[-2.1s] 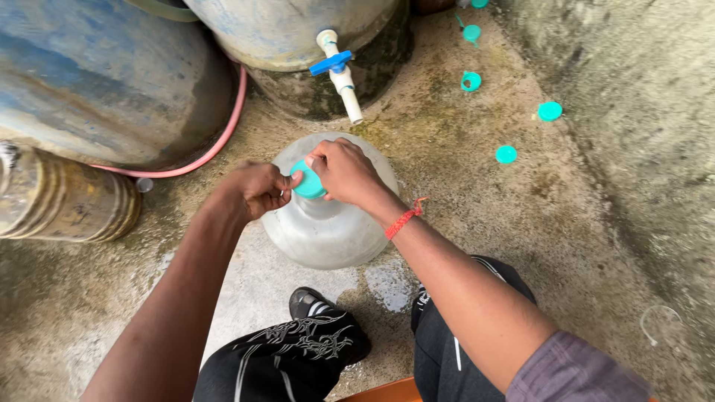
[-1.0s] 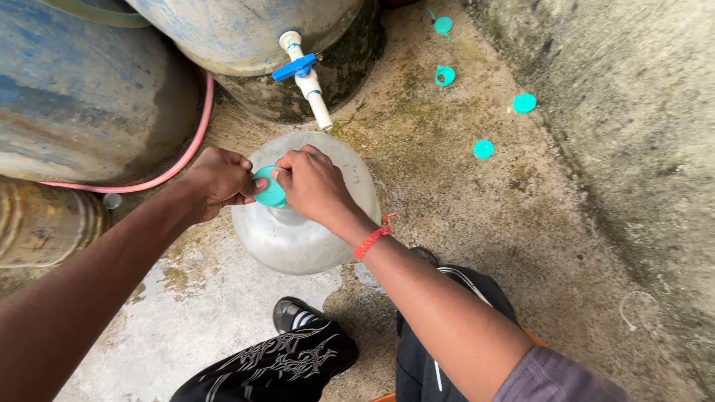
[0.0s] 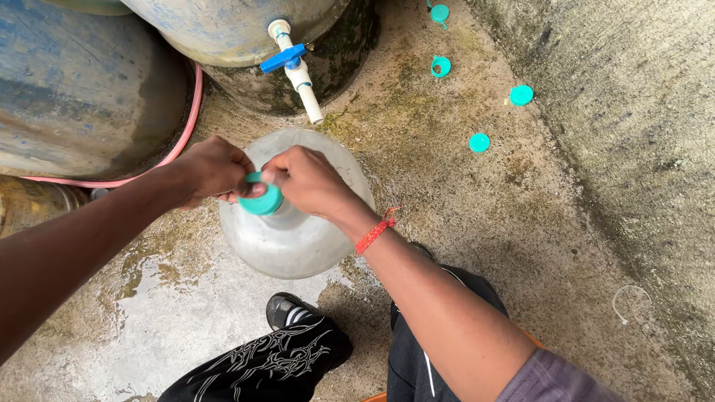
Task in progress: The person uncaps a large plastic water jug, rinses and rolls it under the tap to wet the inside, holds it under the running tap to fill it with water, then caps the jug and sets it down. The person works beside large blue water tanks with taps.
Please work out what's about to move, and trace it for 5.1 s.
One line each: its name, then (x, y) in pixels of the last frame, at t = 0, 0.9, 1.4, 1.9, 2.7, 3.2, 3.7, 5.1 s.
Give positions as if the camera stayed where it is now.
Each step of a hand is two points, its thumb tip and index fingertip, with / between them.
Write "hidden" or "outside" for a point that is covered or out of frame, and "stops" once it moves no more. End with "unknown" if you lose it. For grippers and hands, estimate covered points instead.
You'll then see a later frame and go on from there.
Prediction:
large clear plastic water jug: (295, 210) (275, 197) (276, 200) (277, 195) (273, 208) (267, 210) stops
teal plastic jug cap: (260, 194) (243, 176) (267, 175) (292, 158) (274, 185) (261, 189) stops
left hand: (263, 191)/(247, 189) (241, 168)/(241, 169) (254, 181)/(257, 169) (266, 161)/(284, 151) (236, 179)/(231, 172) stops
right hand: (257, 187)/(262, 179) (248, 177)/(245, 159) (259, 166)/(256, 161) (265, 131)/(276, 136) (224, 174)/(256, 168) (208, 180)/(238, 173) (210, 186)/(251, 174) (217, 184)/(253, 174)

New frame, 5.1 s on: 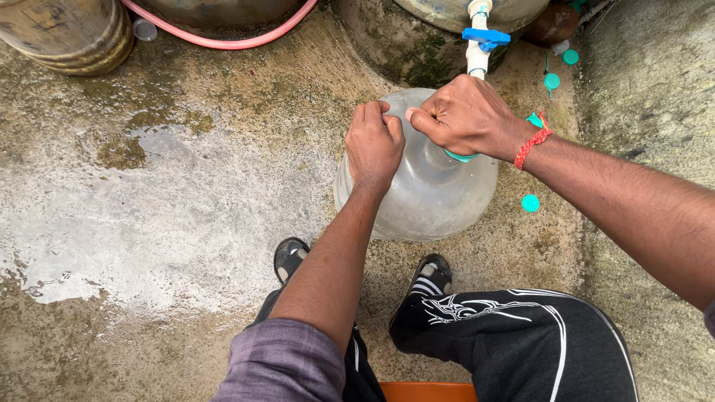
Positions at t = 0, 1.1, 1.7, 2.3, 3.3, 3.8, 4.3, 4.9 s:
large clear plastic water jug: (418, 170) (418, 171) (419, 170) (416, 161) (455, 172) (460, 170) (466, 186) (469, 179)
teal plastic jug cap: (460, 152) (457, 153) (454, 149) (454, 128) (638, 137) (656, 144) (644, 154) hidden
left hand: (387, 116)/(383, 108) (417, 118)/(387, 85) (405, 115)/(377, 87) (393, 109)/(370, 86) (484, 127)/(450, 75) (480, 131)/(464, 98) (488, 155)/(460, 125) (494, 151)/(468, 128)
right hand: (415, 115)/(452, 128) (432, 116)/(452, 122) (436, 97)/(452, 108) (439, 109)/(447, 108) outside/(695, 64) outside (678, 153)/(651, 146) outside/(698, 115)

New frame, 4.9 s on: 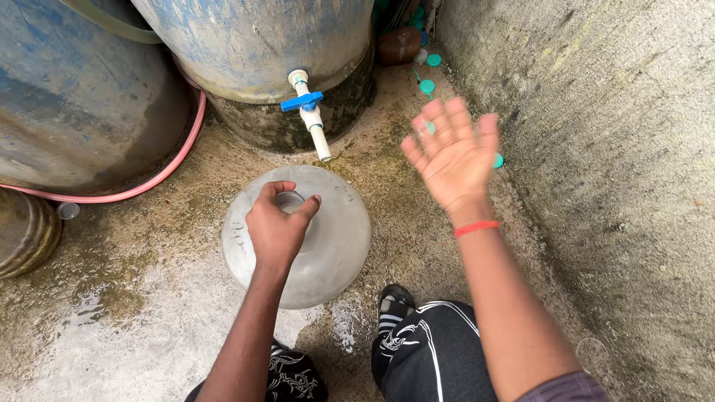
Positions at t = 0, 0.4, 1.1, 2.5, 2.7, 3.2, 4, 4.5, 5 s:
large clear plastic water jug: (297, 237) (280, 245) (289, 238) (344, 241) (340, 247) (345, 256) (345, 256) (342, 238) (353, 226)
left hand: (315, 201)/(291, 191) (290, 220)/(245, 199) (236, 195)/(274, 205) (285, 261)/(268, 259) (283, 346)/(265, 320) (289, 386)/(273, 380) outside (286, 180)/(269, 180) (321, 106)/(293, 121)
right hand: (494, 113)/(451, 99) (347, 207)/(341, 201) (275, 222)/(279, 179) (375, 200)/(393, 183) (364, 210)/(380, 184) (468, 310)/(482, 294) outside (344, 267)/(345, 219) (345, 249)/(326, 207)

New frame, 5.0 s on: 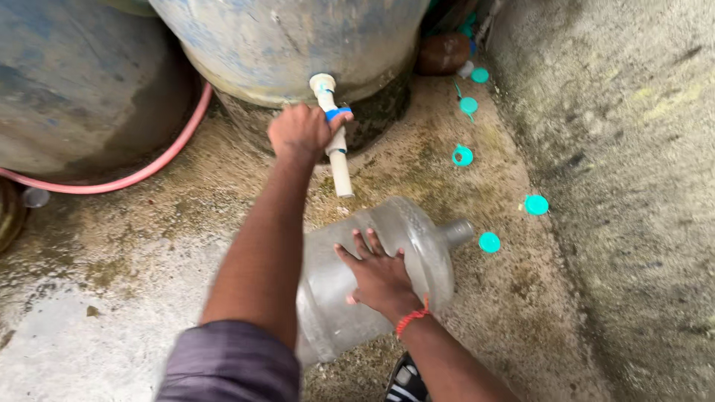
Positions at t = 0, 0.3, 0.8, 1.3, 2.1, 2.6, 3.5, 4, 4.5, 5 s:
large clear plastic water jug: (369, 277) (365, 276) (344, 272) (362, 268) (346, 272) (343, 266) (367, 265) (368, 275) (364, 265) (417, 266)
left hand: (350, 120)/(311, 134) (349, 117)/(314, 132) (294, 248)/(268, 235) (348, 118)/(320, 133) (321, 218)/(292, 187) (315, 274)/(293, 241) (379, 220)/(372, 206) (360, 223)/(346, 219) (354, 256)/(334, 228) (370, 234)/(345, 215)
right hand: (354, 305)/(338, 247) (348, 294)/(337, 242) (340, 270)/(346, 230) (341, 271)/(347, 233) (338, 266)/(341, 233) (350, 215)/(366, 189) (396, 229)/(404, 203) (399, 249)/(407, 220) (387, 216)/(392, 196) (454, 237)/(462, 212)

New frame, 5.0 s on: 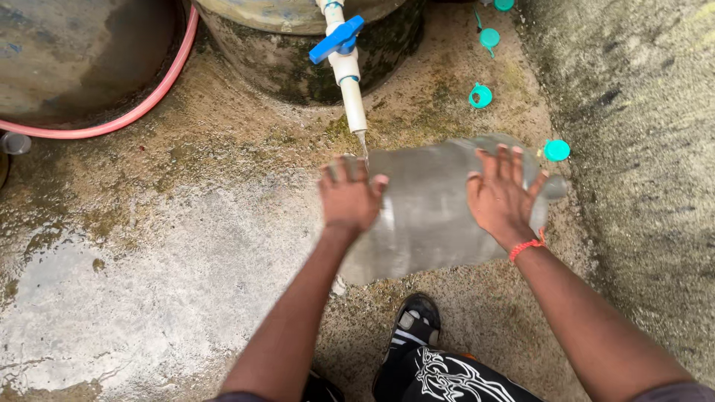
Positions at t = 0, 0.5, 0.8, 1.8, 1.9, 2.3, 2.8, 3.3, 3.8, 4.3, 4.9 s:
large clear plastic water jug: (433, 209) (445, 183) (445, 198) (443, 211) (445, 208) (439, 224) (434, 202) (451, 204) (444, 225) (445, 234) (433, 189)
left hand: (384, 174)/(356, 156) (378, 180)/(359, 151) (376, 160)/(347, 146) (361, 201)/(331, 203) (359, 192)/(327, 189) (379, 241)/(338, 224) (377, 263)/(331, 222) (386, 185)/(348, 161) (388, 167)/(368, 143) (383, 167)/(363, 184) (377, 215)/(325, 197)
right hand: (474, 177)/(483, 151) (482, 132)/(493, 123) (486, 164)/(498, 149) (470, 179)/(492, 158) (465, 179)/(487, 159) (466, 213)/(498, 190) (510, 190)/(532, 175) (409, 191)/(425, 159) (393, 241)/(419, 200) (388, 268)/(412, 223) (399, 202)/(406, 167)

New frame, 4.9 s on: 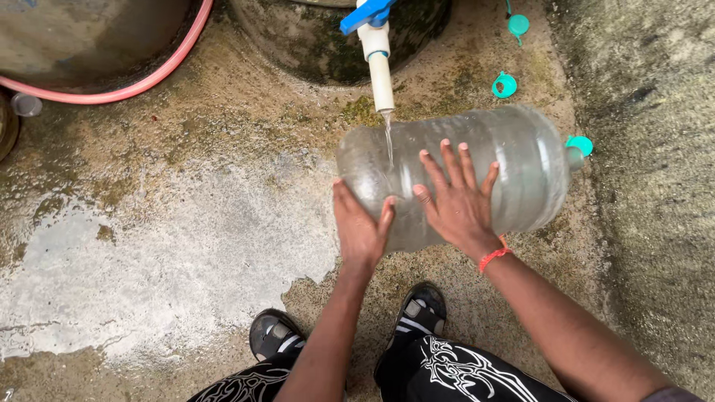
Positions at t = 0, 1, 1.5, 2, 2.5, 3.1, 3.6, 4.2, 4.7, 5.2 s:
large clear plastic water jug: (452, 179) (462, 194) (458, 197) (457, 188) (452, 188) (397, 182) (405, 193) (419, 189) (385, 188) (349, 188)
left hand: (393, 201)/(340, 180) (394, 145)/(380, 161) (424, 180)/(393, 155) (407, 153)/(389, 131) (392, 182)/(342, 186) (336, 214)/(288, 203) (352, 244)/(291, 224) (354, 226)/(302, 198) (311, 192)/(262, 174) (270, 184)/(222, 166)
right hand: (417, 189)/(426, 154) (422, 229)/(437, 191) (420, 238)/(435, 198) (415, 215)/(430, 177) (414, 212)/(427, 174) (370, 201)/(360, 161) (328, 189)/(327, 164) (329, 171)/(342, 141) (421, 138)/(436, 114) (447, 127)/(447, 132)

